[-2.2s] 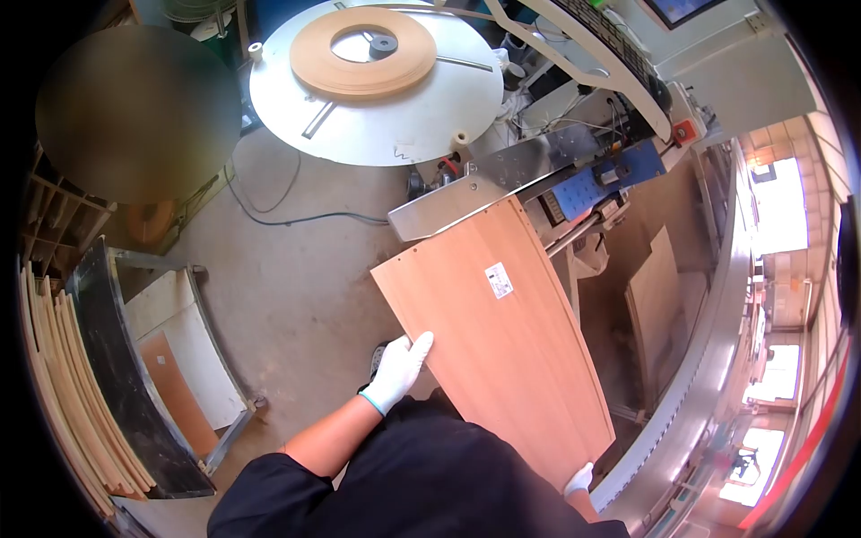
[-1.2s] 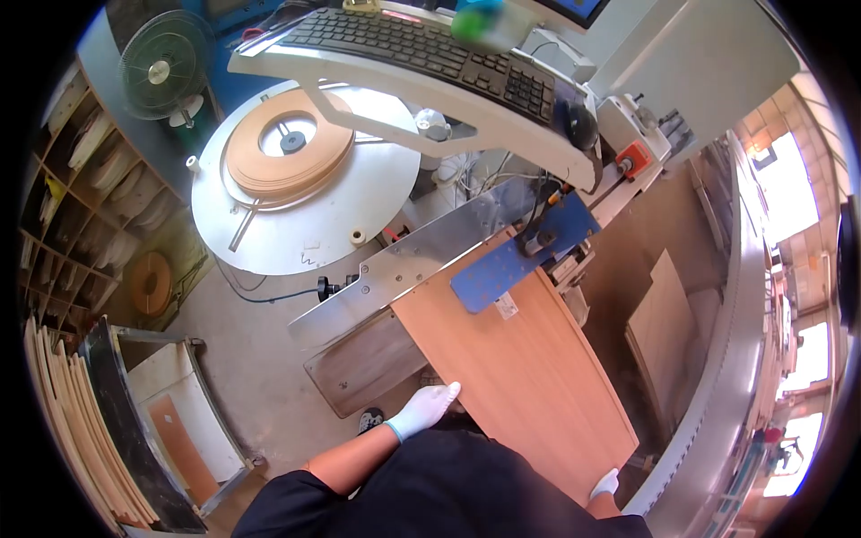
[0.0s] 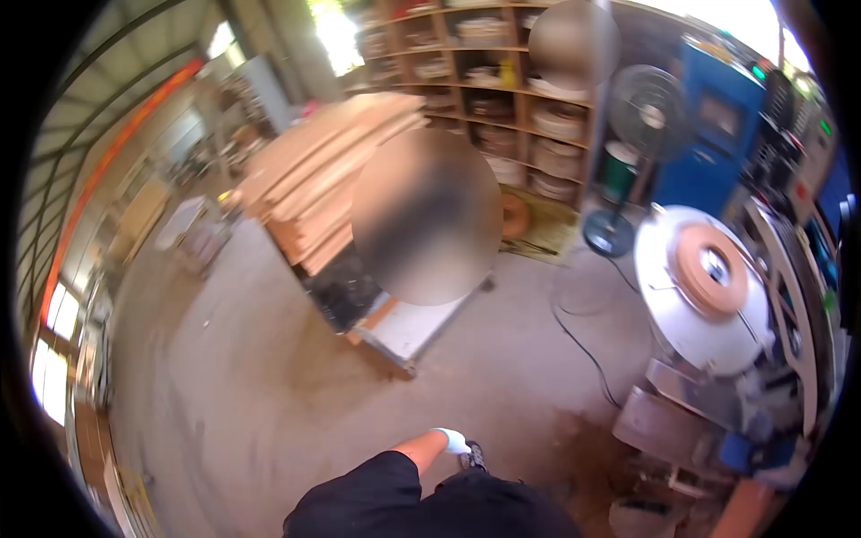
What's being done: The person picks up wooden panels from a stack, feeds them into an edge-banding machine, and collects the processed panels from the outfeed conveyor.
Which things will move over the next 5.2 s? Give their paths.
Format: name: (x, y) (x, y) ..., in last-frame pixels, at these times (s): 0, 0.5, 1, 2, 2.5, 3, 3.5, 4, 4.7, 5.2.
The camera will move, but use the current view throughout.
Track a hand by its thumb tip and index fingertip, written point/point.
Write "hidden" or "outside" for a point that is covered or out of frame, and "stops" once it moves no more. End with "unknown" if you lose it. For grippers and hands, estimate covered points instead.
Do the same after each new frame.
medium wooden panel with label: (323, 141) (323, 141) (323, 141) (320, 161) (308, 182) (342, 206) (356, 257) (396, 395) (492, 489) (595, 468)

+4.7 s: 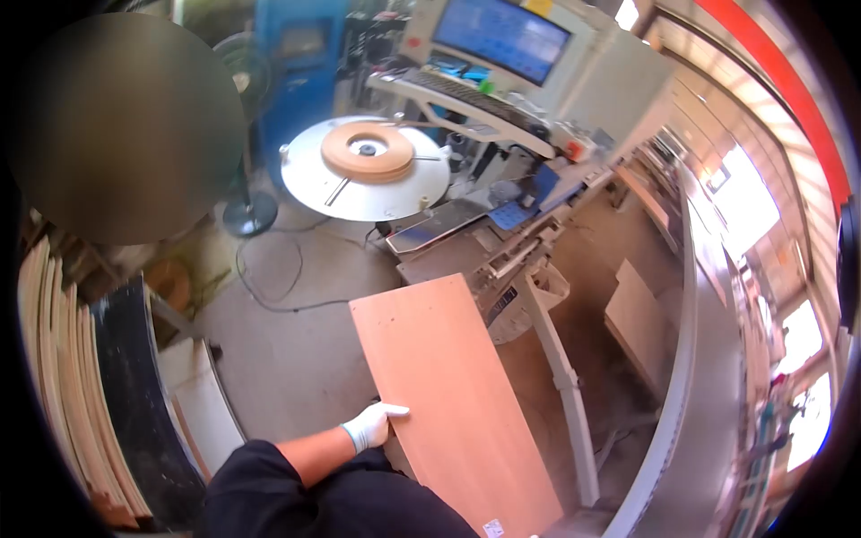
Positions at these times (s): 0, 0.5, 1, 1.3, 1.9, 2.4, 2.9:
medium wooden panel with label: (455, 403) (460, 309) (484, 289) (518, 260) (556, 301) (581, 273) (607, 239)
left hand: (404, 412)/(414, 405) (428, 349)/(431, 365) (442, 315)/(446, 331) (470, 293)/(476, 309) (516, 253)/(518, 266) (466, 259)/(454, 248) (455, 288)/(448, 261)
right hand: (544, 524)/(535, 519) (585, 458)/(574, 458) (608, 425)/(598, 430) (623, 392)/(610, 398) (633, 358)/(625, 367) (634, 334)/(631, 344) (487, 355)/(483, 352)

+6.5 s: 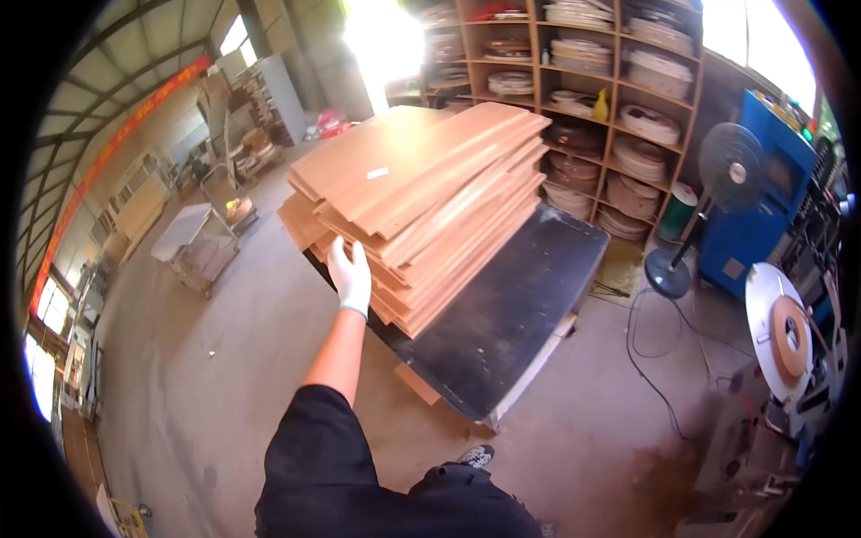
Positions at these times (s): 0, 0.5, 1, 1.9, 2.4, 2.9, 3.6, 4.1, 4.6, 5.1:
narrow wooden panel with label: (420, 159) (406, 165) (439, 203) (629, 500) outside (725, 530) (760, 509) hidden hidden hidden

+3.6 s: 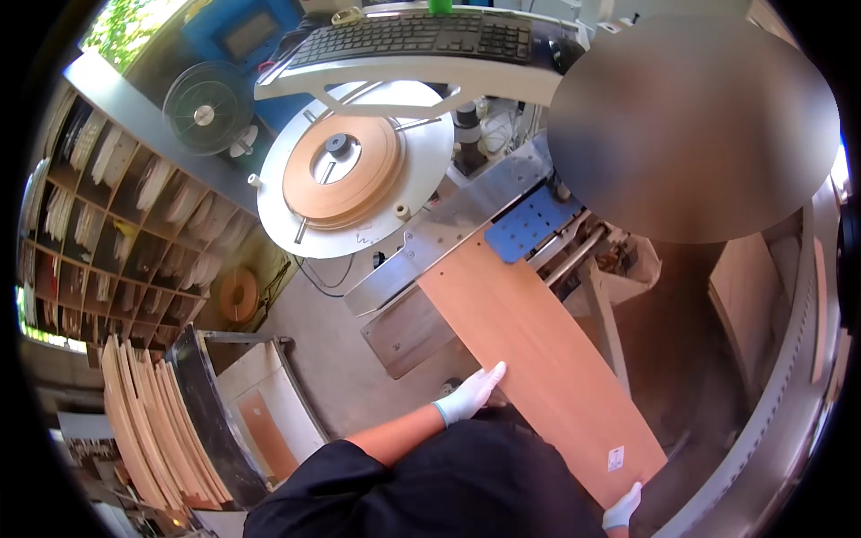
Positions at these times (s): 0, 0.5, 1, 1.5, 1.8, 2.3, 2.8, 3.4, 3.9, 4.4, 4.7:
narrow wooden panel with label: (545, 363) (623, 319) (670, 291) (731, 276) stops
left hand: (502, 361)/(509, 369) (572, 293)/(575, 305) (570, 297)/(570, 306) (426, 392)/(422, 387) (487, 389)/(486, 388) (596, 521)/(597, 514) outside outside outside outside outside
right hand: (643, 477)/(635, 465) (691, 425)/(680, 422) (709, 390)/(716, 385) (558, 525)/(559, 521) outside outside outside outside outside outside outside

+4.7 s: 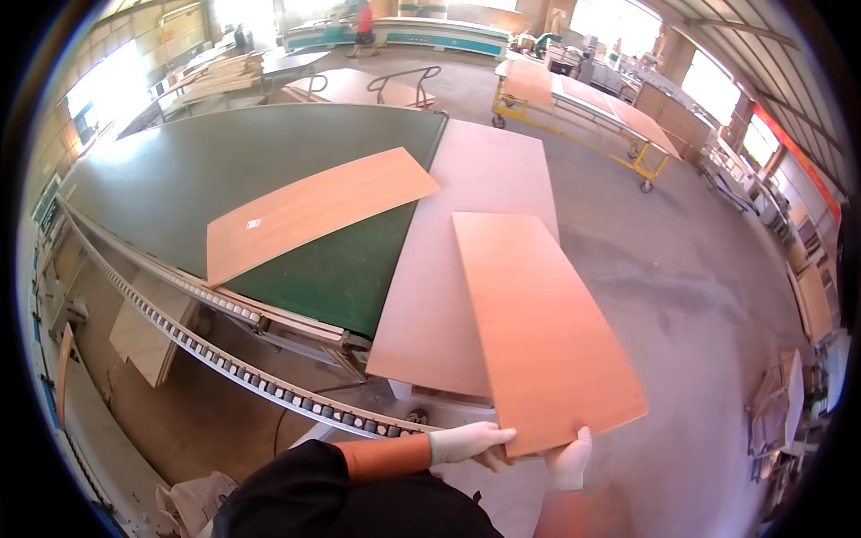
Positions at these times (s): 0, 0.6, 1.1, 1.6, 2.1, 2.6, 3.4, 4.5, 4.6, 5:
wide plain wooden panel: (541, 330) (544, 339) (543, 331) (570, 330) (577, 331) (589, 347) (595, 492) outside outside outside
left hand: (515, 428)/(514, 446) (489, 353)/(496, 359) (481, 329)/(489, 340) (513, 317)/(519, 330) (519, 316)/(525, 328) (544, 359)/(546, 370) (552, 435)/(559, 440) outside outside outside
right hand: (586, 417)/(576, 401) (558, 444)/(547, 428) (529, 434)/(523, 418) (554, 417)/(551, 403) (563, 415)/(561, 401) (594, 468)/(595, 451) outside unknown

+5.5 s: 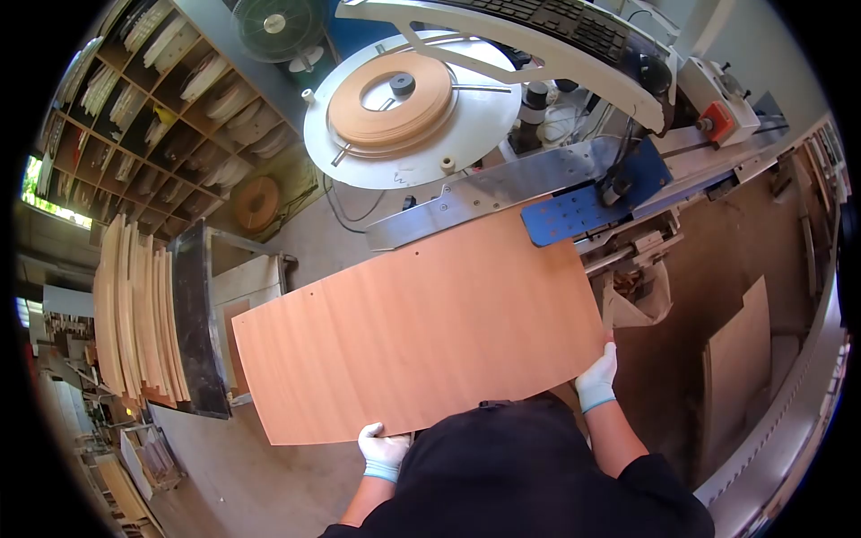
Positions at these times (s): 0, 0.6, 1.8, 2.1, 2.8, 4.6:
wide plain wooden panel: (424, 334) (506, 309) (595, 291) (600, 289) (662, 271) outside
left hand: (377, 421)/(387, 400) (459, 399)/(483, 396) (430, 381)/(449, 382) (414, 326)/(418, 313) (455, 255)/(438, 223) (430, 410)/(429, 407)
right hand: (607, 330)/(588, 321) (668, 293)/(654, 280) (679, 303)/(675, 295) (646, 329)/(644, 315) (637, 345)/(635, 328) outside

